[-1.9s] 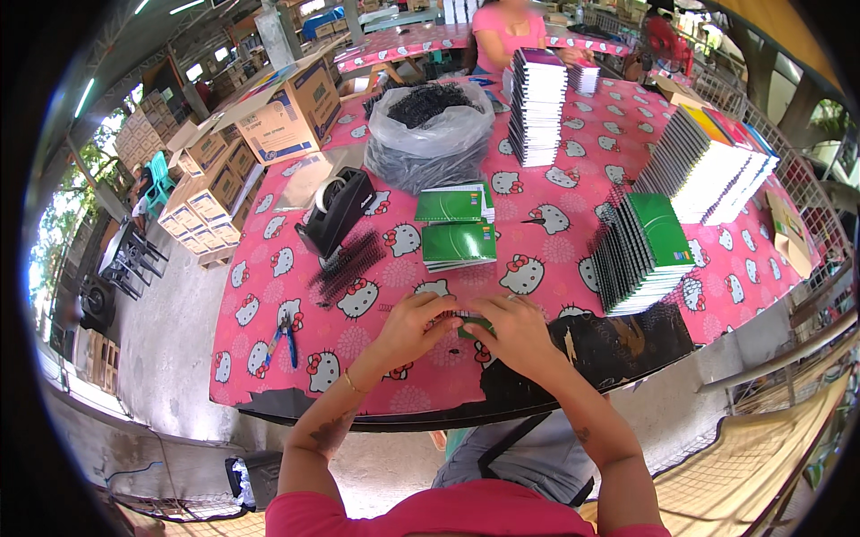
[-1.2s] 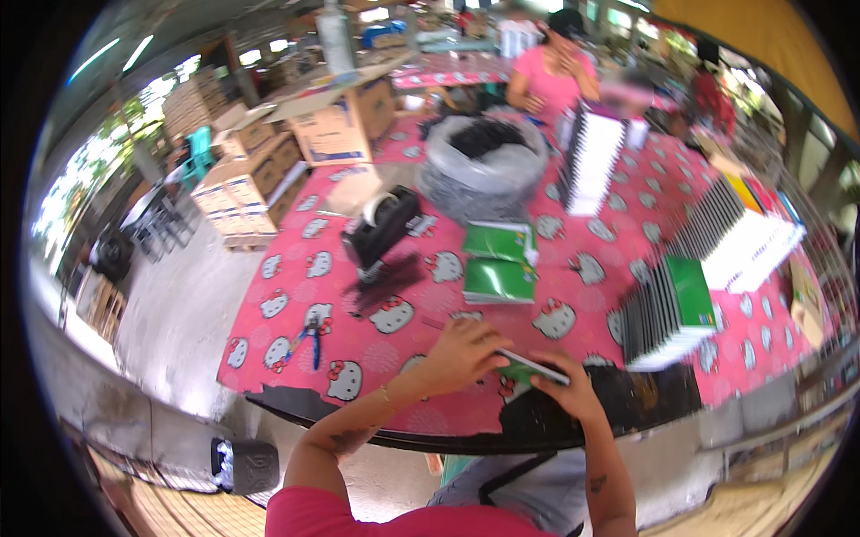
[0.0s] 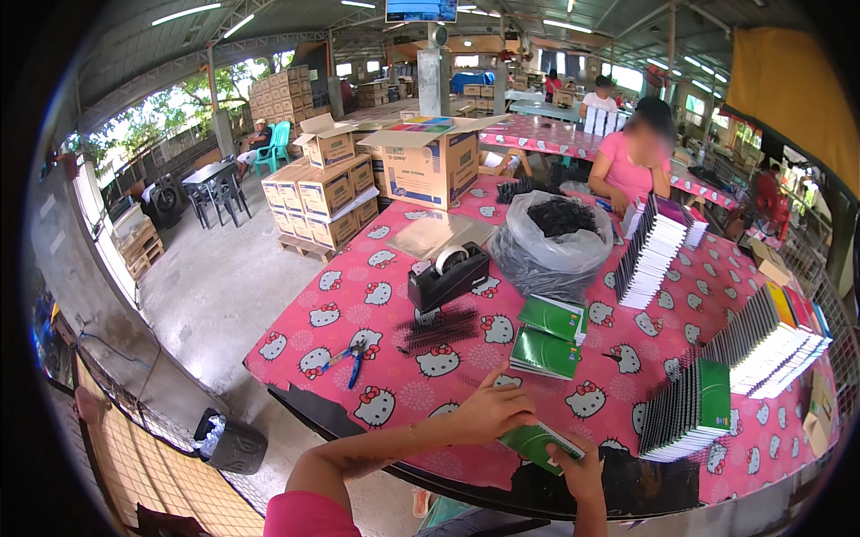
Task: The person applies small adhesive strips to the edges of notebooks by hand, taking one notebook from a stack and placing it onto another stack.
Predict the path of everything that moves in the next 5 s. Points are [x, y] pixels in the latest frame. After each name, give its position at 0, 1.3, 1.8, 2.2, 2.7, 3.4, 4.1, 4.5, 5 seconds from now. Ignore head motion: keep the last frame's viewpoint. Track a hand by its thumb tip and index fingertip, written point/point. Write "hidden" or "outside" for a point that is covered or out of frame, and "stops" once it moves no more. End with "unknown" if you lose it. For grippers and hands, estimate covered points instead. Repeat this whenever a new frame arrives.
green notebook: [540, 444] [557, 435] [554, 436] [560, 434] [569, 427] [580, 427] [564, 424] [556, 438] [547, 444]
blue-handled pliers: [348, 360] [528, 447] [523, 447] [470, 417] [452, 409] stops
black spiral coil: [481, 388] [541, 399] [537, 398] [543, 394] [553, 388] [578, 379] [516, 392] [534, 403] [520, 419]
left hand: [528, 427]/[532, 410] [526, 429]/[533, 439] [525, 425]/[534, 439] [473, 418]/[469, 400] [551, 413]/[552, 402] [558, 427]/[562, 432] [514, 391]/[518, 395] [530, 414]/[543, 394] [529, 433]/[526, 421]
right hand: [549, 448]/[548, 437] [560, 447]/[565, 432] [558, 449]/[562, 433] [564, 446]/[570, 433] [570, 441]/[577, 423] [579, 438]/[590, 422] [566, 440]/[574, 423] [562, 448]/[564, 433] [548, 452]/[550, 439]

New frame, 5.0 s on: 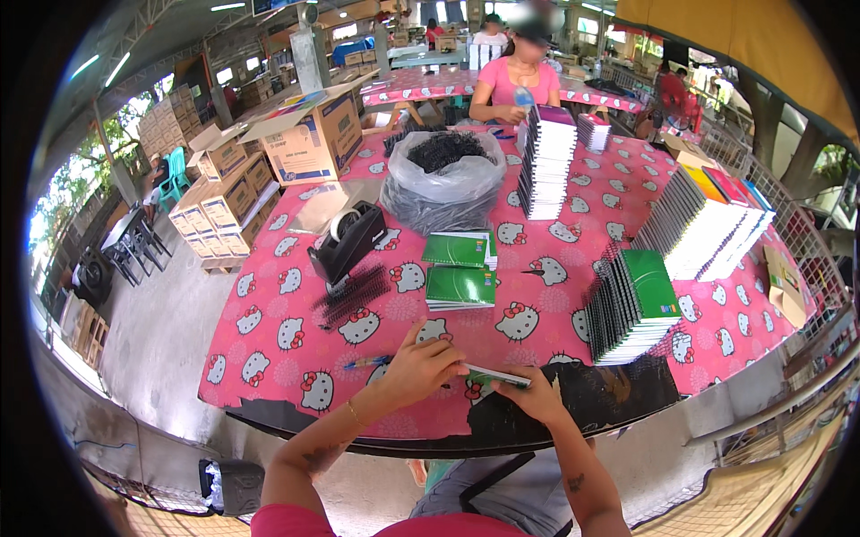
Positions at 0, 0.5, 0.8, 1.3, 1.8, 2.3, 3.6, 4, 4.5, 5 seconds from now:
black spiral coil: [450, 360] [461, 356] [471, 355] hidden hidden hidden hidden hidden hidden hidden
left hand: [464, 372]/[456, 360] [476, 384]/[449, 328] [487, 372]/[459, 312] [506, 388]/[480, 326] [509, 410]/[497, 353] [493, 383]/[498, 352] [501, 367]/[503, 356] [497, 370]/[501, 357] [500, 370]/[500, 355] [490, 370]/[491, 355]
right hand: [495, 385]/[492, 371] [485, 384]/[482, 372] [490, 381]/[487, 371] [492, 383]/[490, 369] [495, 373]/[493, 356] [489, 380]/[485, 365] [482, 376]/[482, 363] [502, 377]/[507, 363] [502, 378]/[505, 366] [508, 370]/[507, 363]

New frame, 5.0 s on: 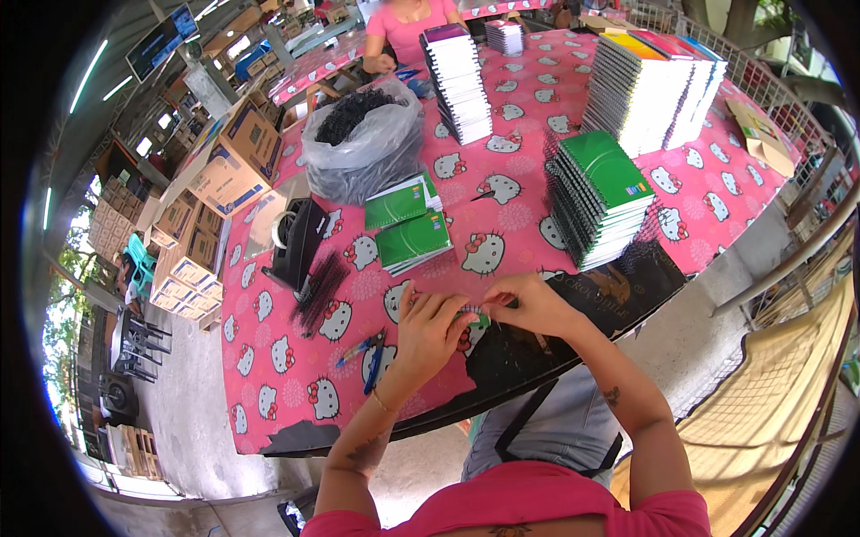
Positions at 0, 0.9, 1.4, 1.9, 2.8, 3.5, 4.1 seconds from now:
green notebook: [477, 318] [617, 145] [595, 152] [609, 166] stops
green notebook: [413, 239] [413, 239] [420, 229] [484, 299] [480, 314] [485, 316] [473, 318]
left hand: [470, 317]/[464, 302] [594, 133]/[591, 96] [440, 228]/[434, 211] [461, 305]/[466, 290] [425, 318]/[411, 294] [429, 323]/[426, 305] [454, 315]/[433, 280]
right hand: [490, 310]/[486, 302] [631, 109]/[624, 94] [581, 200]/[594, 153] [489, 306]/[485, 280] [490, 317]/[483, 300] [494, 321]/[484, 306] [487, 318]/[478, 301]

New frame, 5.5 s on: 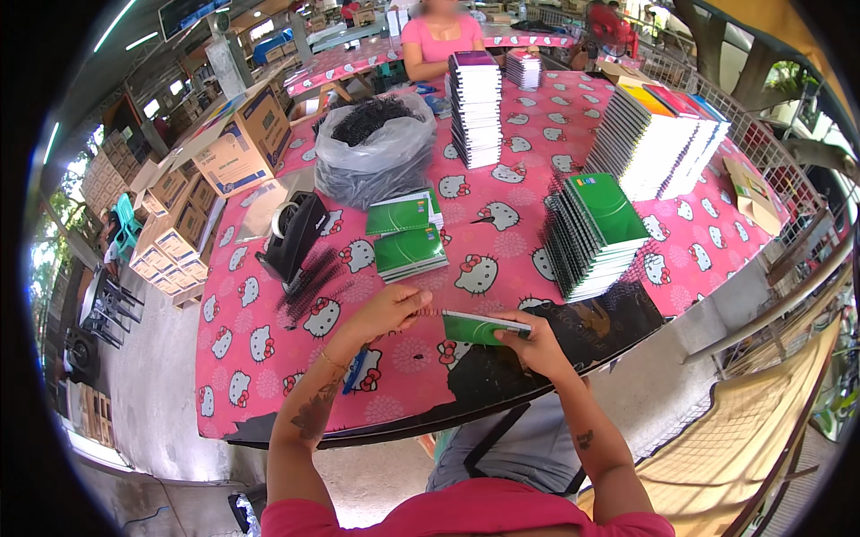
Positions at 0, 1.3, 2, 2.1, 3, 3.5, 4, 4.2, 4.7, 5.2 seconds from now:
green notebook: [484, 329] [503, 320] [490, 318] [491, 321] [500, 321] [499, 323] [493, 330] [541, 205] [603, 203] [603, 203]
left hand: [427, 311]/[428, 314] [500, 347]/[474, 281] [486, 326]/[480, 292] [484, 325]/[479, 295] [494, 322]/[495, 305] [495, 325]/[494, 310] [485, 320]/[494, 306] [518, 232]/[534, 215] [548, 220]/[563, 206] [413, 271]/[414, 255]
right hand: [497, 335]/[490, 319] [500, 329]/[496, 308] [482, 327]/[476, 305] [480, 328]/[474, 306] [512, 325]/[507, 308] [510, 321]/[512, 313] [512, 313]/[518, 306] [604, 264]/[634, 236] [649, 248]/[664, 219] [531, 308]/[537, 276]

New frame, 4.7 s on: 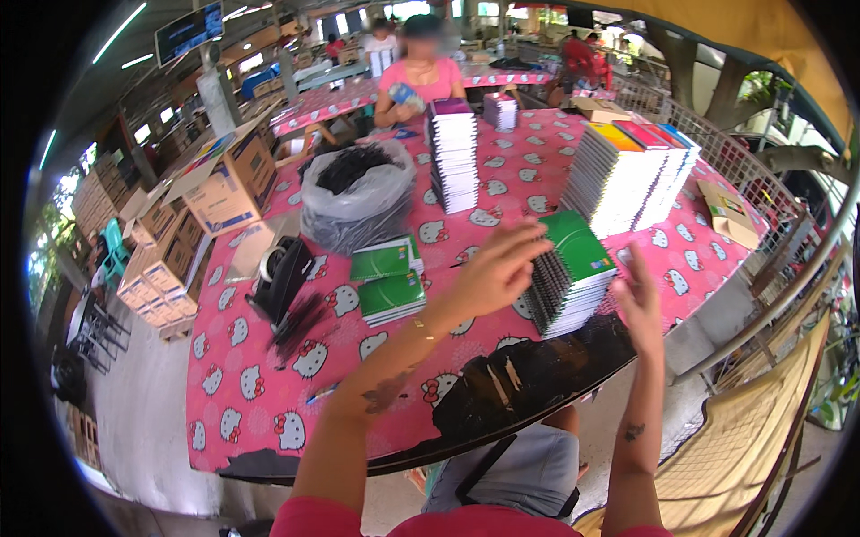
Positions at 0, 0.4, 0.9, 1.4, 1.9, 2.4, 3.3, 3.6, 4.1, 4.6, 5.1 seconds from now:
green notebook: [391, 294] [390, 291] [458, 360] [457, 363] [458, 366] [460, 366] [472, 357] [466, 373] [478, 362] [469, 366] [477, 367]
black spiral coil: hidden hidden hidden [399, 354] [400, 359] [405, 357] [417, 348] hidden hidden hidden hidden
left hand: [519, 263]/[533, 249] [394, 316]/[394, 300] [319, 335]/[314, 331] [406, 361]/[400, 341] [408, 366]/[406, 355] [412, 360]/[409, 349] [463, 418]/[447, 369] [468, 377]/[438, 321] [469, 388]/[460, 346] [486, 400]/[473, 347] [470, 369]/[470, 349]
right hand: [619, 282]/[633, 251] [506, 347]/[510, 318] [474, 365]/[475, 350] [465, 371]/[457, 355] [467, 372]/[459, 357] [469, 373]/[461, 359] [475, 367]/[470, 353] [465, 378]/[455, 364] [466, 377]/[458, 360] [465, 376]/[457, 361] [481, 374]/[477, 351]

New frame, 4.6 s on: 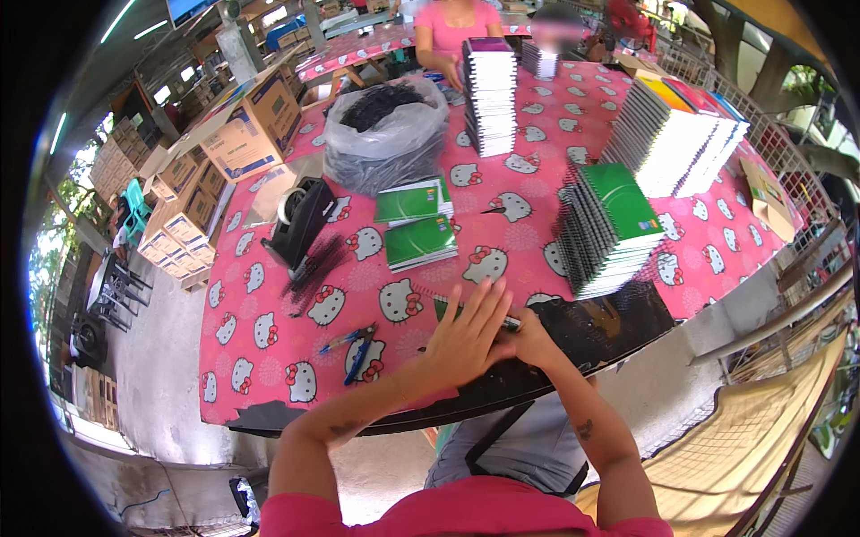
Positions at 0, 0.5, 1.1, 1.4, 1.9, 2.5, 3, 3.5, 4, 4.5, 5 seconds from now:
green notebook: [494, 321] [503, 323] [503, 325] [581, 251] [619, 195] stops
green notebook: [421, 240] [421, 240] [421, 240] [421, 240] [421, 240] [418, 239] [488, 328] [486, 326] [484, 325] [484, 325] [491, 324]
black spiral coil: hidden hidden hidden hidden hidden hidden hidden hidden [421, 318] [423, 312] [437, 291]
left hand: [510, 360]/[501, 302] [496, 325]/[498, 303] [495, 327]/[495, 315] [571, 255]/[577, 217] [580, 150]/[577, 136] [422, 263]/[421, 248] [444, 310]/[445, 297] [341, 274]/[333, 259] [420, 323]/[418, 309] [426, 319]/[423, 307] [474, 354]/[452, 305]
right hand: [489, 332]/[482, 315] [507, 331]/[504, 306] [517, 320]/[521, 312] [577, 282]/[608, 226] [623, 202]/[639, 165] [484, 320]/[486, 268] [500, 331]/[501, 310] [494, 332]/[496, 318] [492, 333]/[489, 322] [493, 332]/[490, 322] [496, 327]/[496, 319]

